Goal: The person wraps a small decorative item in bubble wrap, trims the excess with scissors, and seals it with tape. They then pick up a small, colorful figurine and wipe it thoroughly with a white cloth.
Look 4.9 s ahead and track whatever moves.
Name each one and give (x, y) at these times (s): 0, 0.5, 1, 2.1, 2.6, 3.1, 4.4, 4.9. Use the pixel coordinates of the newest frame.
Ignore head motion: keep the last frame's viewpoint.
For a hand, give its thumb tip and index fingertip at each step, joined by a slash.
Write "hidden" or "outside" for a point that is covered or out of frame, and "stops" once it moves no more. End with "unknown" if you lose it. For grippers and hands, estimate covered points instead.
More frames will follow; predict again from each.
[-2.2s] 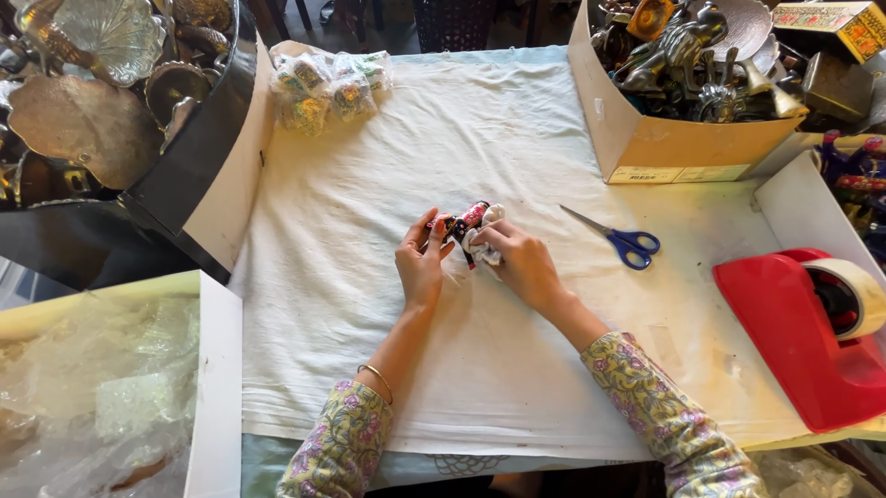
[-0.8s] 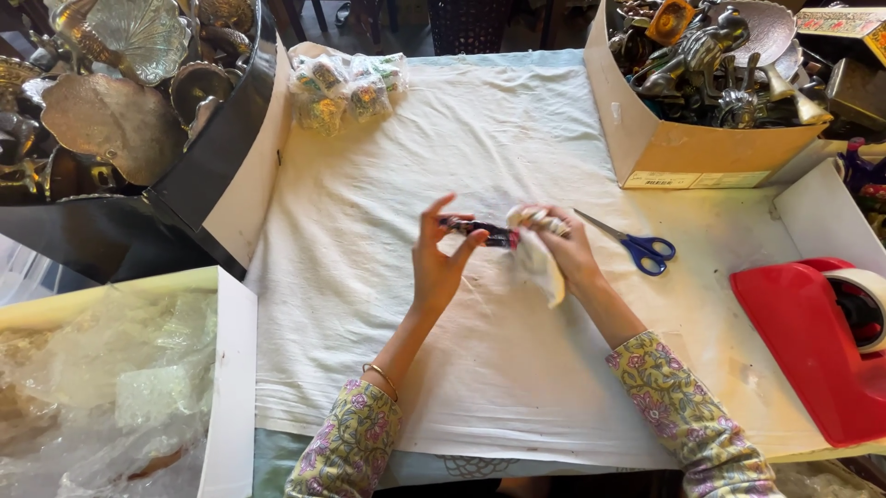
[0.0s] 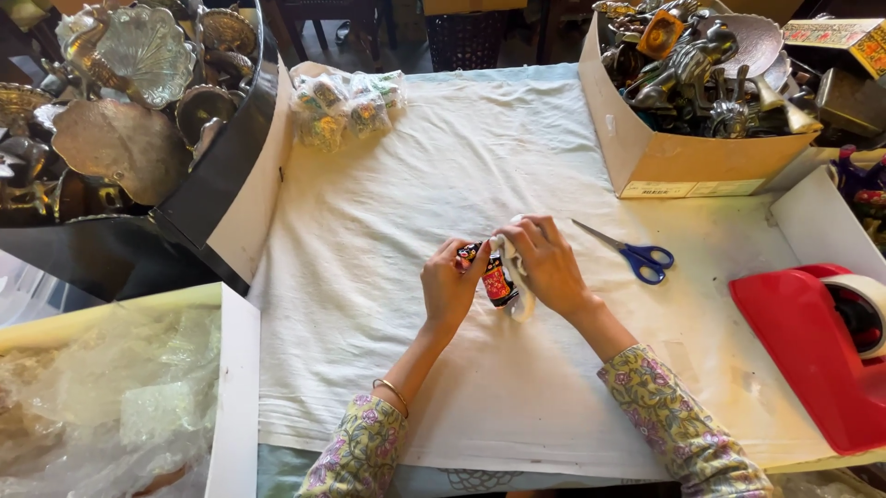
black and red painted animal figurine: (491, 277) (490, 279) (496, 284) (484, 266) (465, 266) (484, 248) (496, 277) (481, 284)
white wiping cloth: (515, 277) (512, 292) (514, 262) (525, 260) (499, 282) (513, 278) (522, 255) (479, 270)
left hand: (488, 244)/(478, 249) (483, 239)/(477, 248) (499, 247)/(488, 251) (462, 236)/(470, 246) (435, 231)/(450, 243) (449, 231)/(454, 229) (491, 247)/(498, 231) (439, 240)/(498, 234)
right hand: (510, 258)/(499, 231) (495, 267)/(497, 249) (520, 217)/(519, 242) (518, 234)/(522, 225) (491, 260)/(491, 231) (542, 238)/(482, 237) (512, 236)/(507, 237) (467, 271)/(470, 222)

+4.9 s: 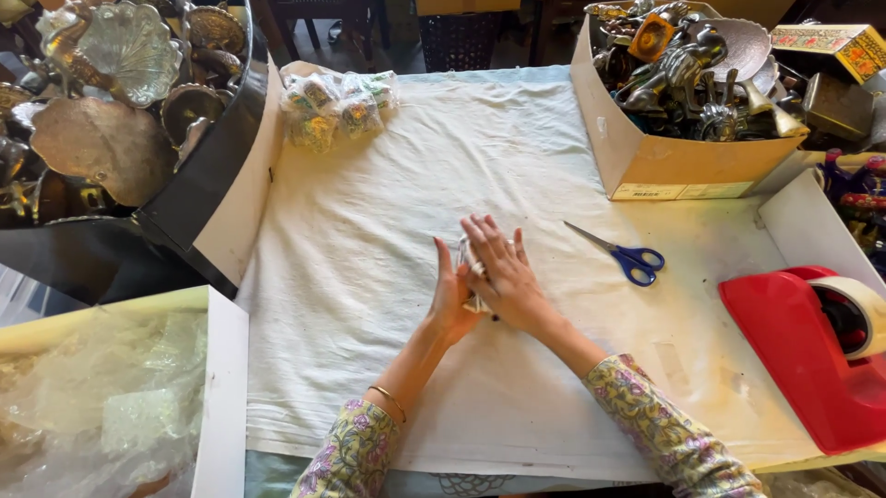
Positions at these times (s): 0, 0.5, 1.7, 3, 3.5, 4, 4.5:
black and red painted animal figurine: (475, 284) (444, 249) (464, 241) (538, 262) (527, 261) (508, 261) (505, 261)
white wiping cloth: (472, 270) (464, 276) (478, 260) (532, 244) (543, 231) (538, 246) (550, 234)
left hand: (433, 240)/(492, 234) (402, 239)/(467, 229) (428, 233)/(480, 227) (515, 299)/(531, 277) (502, 267)/(508, 265) (500, 268)/(492, 254) (502, 269)/(490, 255)
right hand: (460, 271)/(464, 221) (469, 283)/(459, 230) (471, 300)/(450, 290) (541, 226)/(523, 220) (542, 222)/(531, 213) (561, 213)/(518, 211) (550, 233)/(552, 206)

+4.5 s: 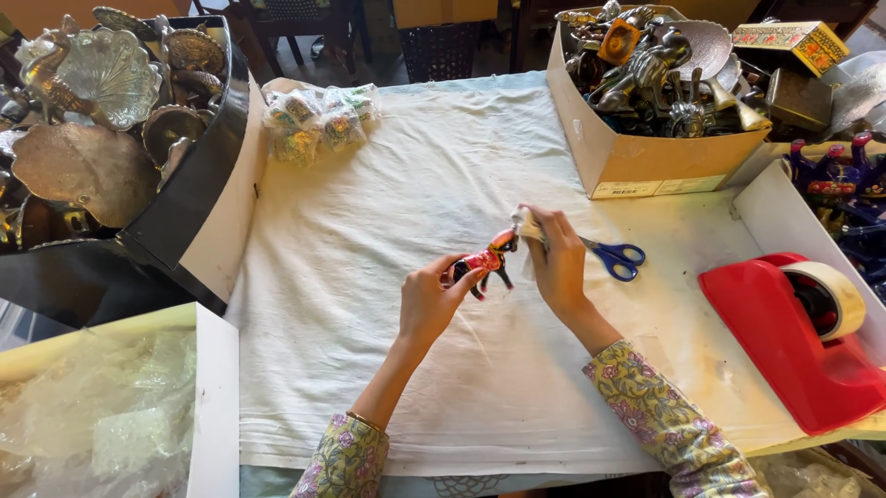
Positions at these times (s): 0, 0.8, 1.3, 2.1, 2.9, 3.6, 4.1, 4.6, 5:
black and red painted animal figurine: (485, 261) (486, 262) (466, 232) (485, 267) (478, 265) (498, 281) (489, 295) (467, 253) (467, 259)
white wiping cloth: (526, 232) (515, 251) (536, 235) (509, 255) (505, 262) (496, 244) (496, 255) (496, 238) (496, 244)
left hand: (482, 270)/(470, 257) (485, 268)/(476, 259) (471, 258)/(454, 230) (458, 250)/(426, 218) (485, 285)/(470, 234) (474, 259)/(461, 232) (481, 280)/(474, 257) (463, 266)/(453, 234) (472, 271)/(469, 243)
right hand: (526, 232)/(527, 205) (520, 224)/(509, 224) (542, 218)/(533, 203) (496, 234)/(483, 239) (513, 222)/(482, 240) (499, 233)/(494, 250) (479, 251)/(492, 253) (495, 244)/(493, 210) (501, 249)/(494, 252)

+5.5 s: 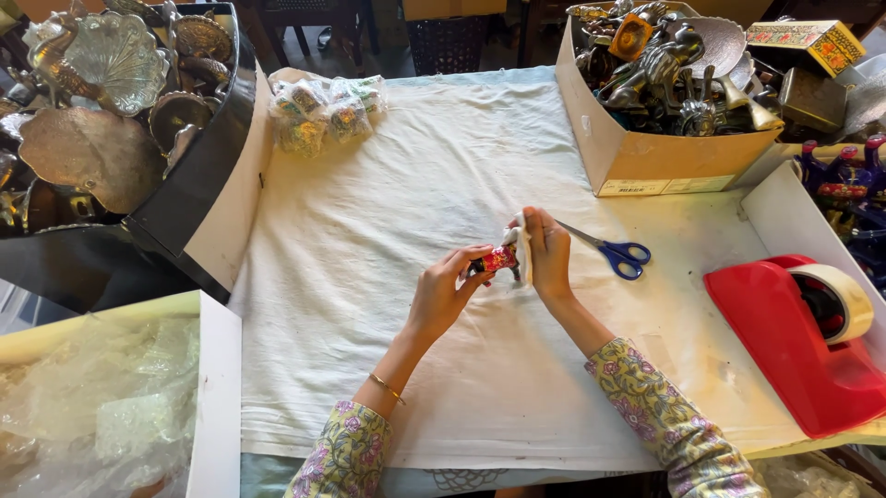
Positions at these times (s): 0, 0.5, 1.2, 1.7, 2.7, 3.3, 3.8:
white wiping cloth: (521, 249) (561, 242) (516, 250) (550, 244) (506, 249) (549, 244) (510, 247)
left hand: (489, 275)/(489, 247) (491, 278)/(492, 252) (484, 272)/(486, 246) (486, 265)/(484, 239) (465, 250)/(455, 225) (477, 258)/(465, 245) (515, 301)/(509, 273)
right hand: (529, 209)/(512, 226) (565, 208)/(552, 218) (518, 212)/(526, 222) (551, 211)/(533, 223) (496, 237)/(487, 253) (559, 218)/(545, 223) (504, 239)/(494, 245)

